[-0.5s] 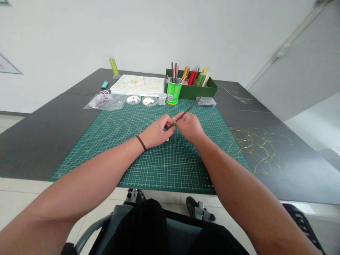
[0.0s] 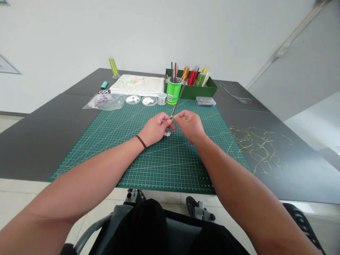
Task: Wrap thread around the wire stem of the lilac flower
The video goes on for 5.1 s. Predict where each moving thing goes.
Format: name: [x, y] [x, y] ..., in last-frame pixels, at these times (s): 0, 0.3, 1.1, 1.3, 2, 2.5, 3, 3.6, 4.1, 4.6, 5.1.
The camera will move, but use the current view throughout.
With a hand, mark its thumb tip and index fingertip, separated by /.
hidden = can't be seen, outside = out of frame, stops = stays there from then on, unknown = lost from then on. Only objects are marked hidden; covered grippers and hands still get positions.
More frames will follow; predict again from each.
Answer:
left hand: [172, 121]/[171, 124] [170, 116]/[170, 119] [168, 114]/[169, 117] [169, 113]/[170, 116] [174, 116]/[171, 119] [174, 115]/[171, 117] [176, 120]/[170, 120] [176, 126]/[172, 124] [172, 122]/[174, 125] [169, 117]/[171, 120] [168, 115]/[170, 118]

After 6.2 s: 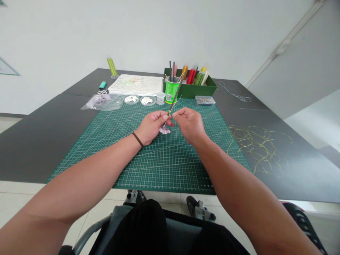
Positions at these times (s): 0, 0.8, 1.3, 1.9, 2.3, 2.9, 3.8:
lilac flower on dark wire stem: [169, 113] [171, 114] [174, 120] [175, 119] [174, 118] [170, 113] [168, 112]
left hand: [170, 116]/[170, 119] [174, 119]/[170, 123] [173, 125]/[169, 127] [174, 122]/[170, 123] [172, 124]/[173, 123] [170, 119]/[169, 119] [168, 118]/[168, 114]
right hand: [171, 114]/[175, 117] [171, 116]/[175, 118] [169, 122]/[170, 119] [173, 122]/[173, 118] [175, 119]/[173, 117] [173, 116]/[172, 114] [172, 116]/[171, 117]

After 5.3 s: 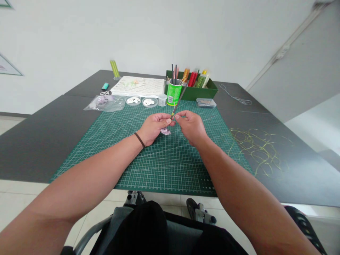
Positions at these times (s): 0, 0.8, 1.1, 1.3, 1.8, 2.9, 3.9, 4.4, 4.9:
lilac flower on dark wire stem: [173, 115] [175, 117] [175, 119] [176, 120] [181, 135] [171, 143] [157, 104] [166, 110] [167, 110]
thin green wrapping thread: [175, 116] [176, 118] [175, 120] [175, 122] [177, 129] [174, 131] [172, 114] [168, 113] [168, 117]
left hand: [174, 120]/[173, 119] [176, 121]/[174, 123] [176, 122]/[172, 125] [175, 124]/[172, 127] [179, 139]/[177, 138] [166, 146]/[166, 145] [153, 109]/[156, 107] [163, 115]/[166, 111] [164, 115]/[165, 112]
right hand: [175, 116]/[175, 119] [174, 118]/[174, 120] [172, 119]/[174, 121] [171, 122]/[173, 122] [169, 121]/[171, 122] [173, 123]/[179, 126] [176, 115]/[177, 124] [168, 115]/[167, 112] [168, 121]/[170, 124]

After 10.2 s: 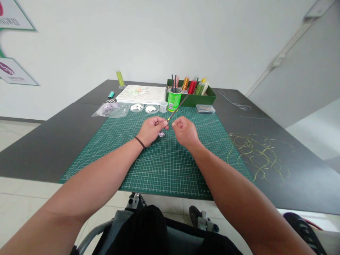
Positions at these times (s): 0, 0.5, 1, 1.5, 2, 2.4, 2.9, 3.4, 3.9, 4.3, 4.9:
lilac flower on dark wire stem: [169, 120] [169, 120] [170, 121] [171, 123] [172, 129] [172, 132] stops
thin green wrapping thread: [172, 123] [171, 124] [171, 124] [171, 125] [172, 128] stops
left hand: [169, 123]/[167, 124] [170, 123]/[167, 126] [171, 123]/[167, 127] [171, 125]/[166, 129] [170, 132]/[169, 134] [171, 135]/[166, 136] [171, 135]/[168, 135] stops

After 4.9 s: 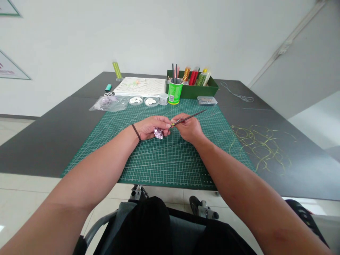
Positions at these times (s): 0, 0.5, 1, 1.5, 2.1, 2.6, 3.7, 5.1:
right hand: [171, 121]/[171, 124] [171, 121]/[171, 123] [171, 120]/[171, 122] [170, 118]/[175, 103] [168, 119]/[170, 120] [165, 121]/[169, 122] [166, 121]/[168, 124] [179, 110]/[180, 110]

